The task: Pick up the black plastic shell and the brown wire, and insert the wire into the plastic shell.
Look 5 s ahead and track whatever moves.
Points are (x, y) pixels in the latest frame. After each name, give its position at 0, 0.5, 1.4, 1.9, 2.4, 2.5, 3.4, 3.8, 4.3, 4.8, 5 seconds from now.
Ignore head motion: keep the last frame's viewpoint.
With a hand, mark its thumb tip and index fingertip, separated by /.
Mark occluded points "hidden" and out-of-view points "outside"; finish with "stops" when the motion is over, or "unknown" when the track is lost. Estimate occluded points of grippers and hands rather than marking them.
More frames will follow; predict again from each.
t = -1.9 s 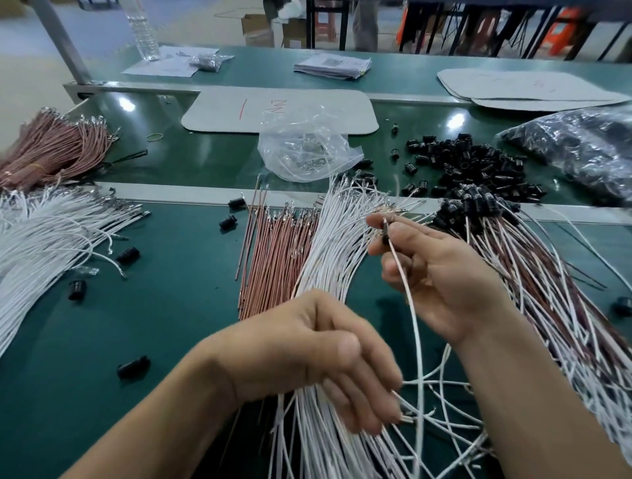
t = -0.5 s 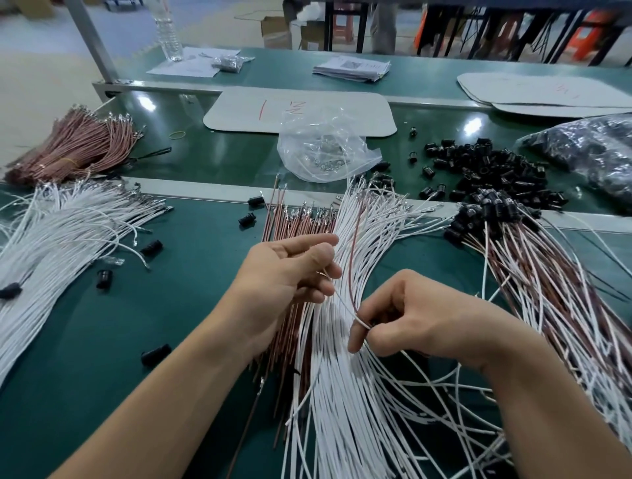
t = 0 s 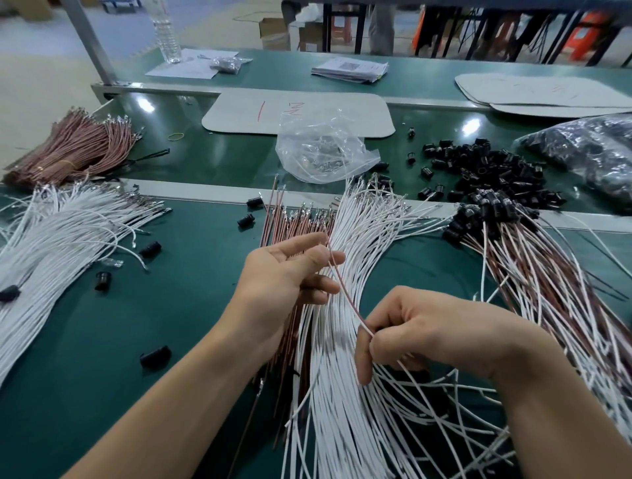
black plastic shell: hidden (355, 294) (353, 276) hidden hidden hidden hidden hidden hidden hidden hidden
brown wire: (355, 308) (342, 278) (334, 261) (373, 302) (374, 304) (374, 304) (372, 304) (371, 306) (361, 303) (365, 296) (379, 291)
white wire: (405, 370) (398, 342) (412, 329) (377, 309) (379, 311) (380, 311) (378, 312) (378, 316) (367, 312) (371, 309) (385, 304)
left hand: (325, 250)/(326, 237) (314, 242)/(319, 239) (286, 229)/(285, 219) (340, 265)/(345, 242) (333, 261)/(343, 248) (333, 263)/(343, 250) (335, 259)/(341, 249) (340, 259)/(339, 252) (335, 264)/(339, 256) (346, 251)/(338, 236) (334, 195)/(334, 176)
right hand: (375, 357)/(364, 382) (349, 302)/(333, 300) (385, 291)/(373, 295) (340, 274)/(341, 280) (337, 278)/(340, 276) (338, 275)/(340, 275) (337, 271)/(340, 274) (334, 274)/(338, 279) (336, 269)/(334, 268) (341, 259)/(342, 260) (355, 251)/(354, 253)

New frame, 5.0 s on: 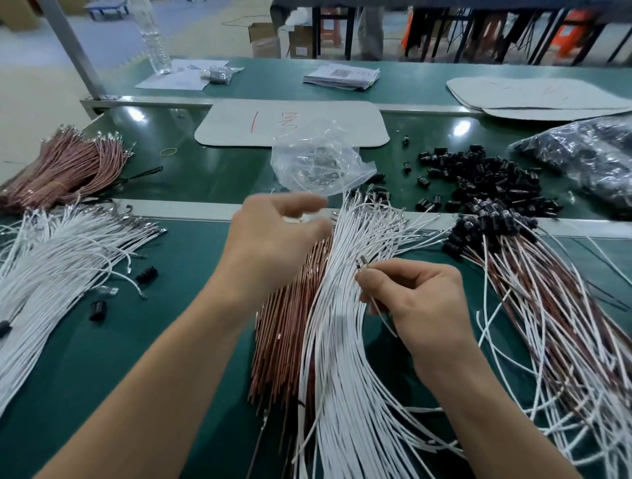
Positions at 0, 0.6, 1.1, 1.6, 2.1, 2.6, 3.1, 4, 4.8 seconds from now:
brown wire: (383, 315) (379, 317) (382, 321) (384, 332) (388, 332) (380, 329) (380, 331) hidden (387, 328)
white wire: (389, 328) (386, 330) (388, 333) (391, 343) (395, 343) (388, 341) (388, 343) (384, 344) (432, 381)
small clear plastic insert: hidden hidden hidden (338, 288) (342, 290) (342, 283) (351, 281) (360, 279) (362, 282)
left hand: (333, 216)/(332, 197) (319, 174)/(321, 169) (337, 158)/(336, 163) (339, 276)/(336, 271) (342, 270)/(339, 272) (342, 267)/(331, 268) (352, 283)/(351, 270) (368, 301)/(360, 280) (359, 294)/(361, 284)
right hand: (356, 274)/(356, 276) (351, 281)/(351, 286) (351, 280)/(352, 281) (344, 304)/(345, 304) (340, 302)/(345, 306) (339, 290)/(342, 293) (338, 288)/(343, 297) (359, 287)/(349, 266) (363, 275)/(361, 270)

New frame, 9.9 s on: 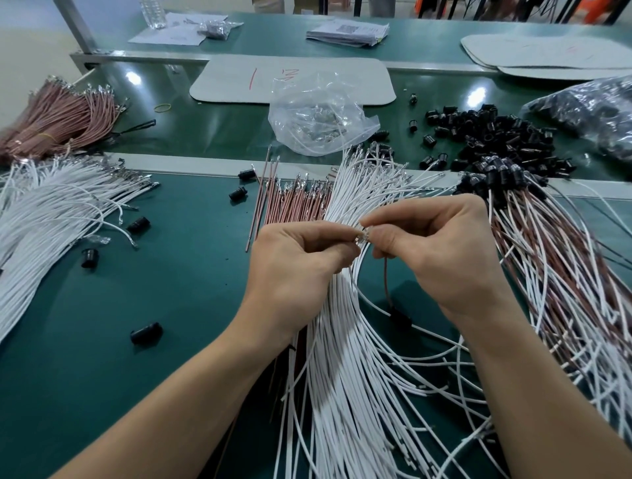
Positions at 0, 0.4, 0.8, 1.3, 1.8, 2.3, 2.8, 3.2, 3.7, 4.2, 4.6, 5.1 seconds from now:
black plastic shell: (400, 319) (398, 323) (398, 321) (392, 320) (391, 316) (393, 325) (392, 331) (394, 334) (395, 337) (391, 341) (409, 271) (456, 212)
brown wire: (386, 283) (379, 288) (377, 289) (373, 290) (367, 284) (364, 296) (360, 296) (361, 303) (384, 305) (410, 308) (435, 310) (465, 293)
white wire: (433, 335) (429, 337) (419, 332) (427, 337) (420, 330) (429, 341) (428, 345) (428, 347) (431, 349) (428, 356) (458, 340) (480, 339)
small clear plastic insert: (363, 234) (356, 239) (349, 235) (350, 237) (351, 232) (354, 238) (352, 245) (354, 251) (354, 260) (366, 235) (457, 152) (614, 87)
left hand: (354, 248)/(365, 232) (354, 249)/(357, 233) (351, 247)/(355, 233) (348, 236)/(348, 227) (347, 234)/(344, 227) (351, 235)/(349, 231) (348, 244)/(348, 244) (346, 254)/(352, 254) (349, 264)/(353, 261) (362, 249)/(356, 238) (406, 281)/(391, 217) (454, 240)/(455, 242)
right hand: (365, 229)/(363, 219) (357, 234)/(353, 223) (352, 234)/(347, 223) (349, 234)/(363, 231) (349, 242)/(354, 232) (349, 251)/(356, 243) (350, 252)/(354, 252) (348, 263)/(354, 257) (349, 270)/(357, 259) (359, 257)/(352, 243) (441, 174)/(436, 160) (565, 109)/(587, 87)

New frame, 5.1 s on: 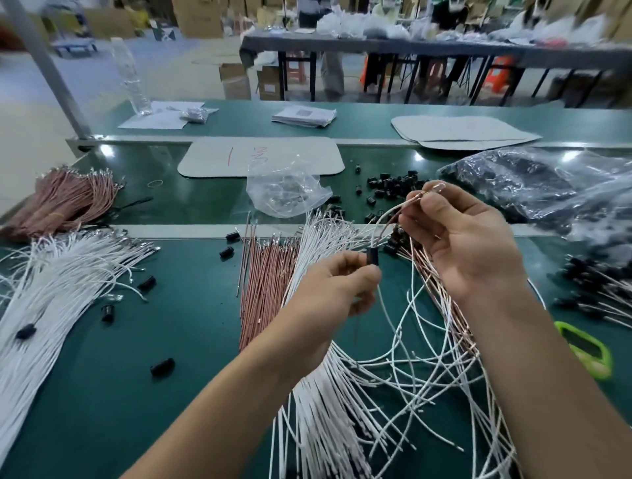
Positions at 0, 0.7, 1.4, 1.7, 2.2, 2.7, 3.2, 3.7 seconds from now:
black plastic shell: (372, 257) (341, 248) (377, 275) (380, 287) (385, 289) (385, 311) hidden hidden
brown wire: (384, 306) (367, 244) hidden hidden hidden hidden hidden (488, 251)
white wire: (395, 334) (253, 377) outside outside outside outside outside (502, 269)
small clear plastic insert: (437, 189) (427, 237) (406, 266) (401, 277) (401, 284) hidden hidden hidden
left hand: (375, 274)/(373, 275) (335, 249)/(347, 249) (360, 280)/(369, 275) (369, 291)/(383, 294) (369, 291)/(376, 306) (380, 304)/(377, 323) (399, 281)/(400, 304) (429, 174)/(428, 190)
right hand: (421, 197)/(425, 189) (406, 246)/(413, 236) (385, 279)/(393, 265) (389, 293)/(387, 276) (404, 277)/(379, 277) (394, 302)/(377, 301) (410, 285)/(391, 272) (518, 299)/(500, 308)

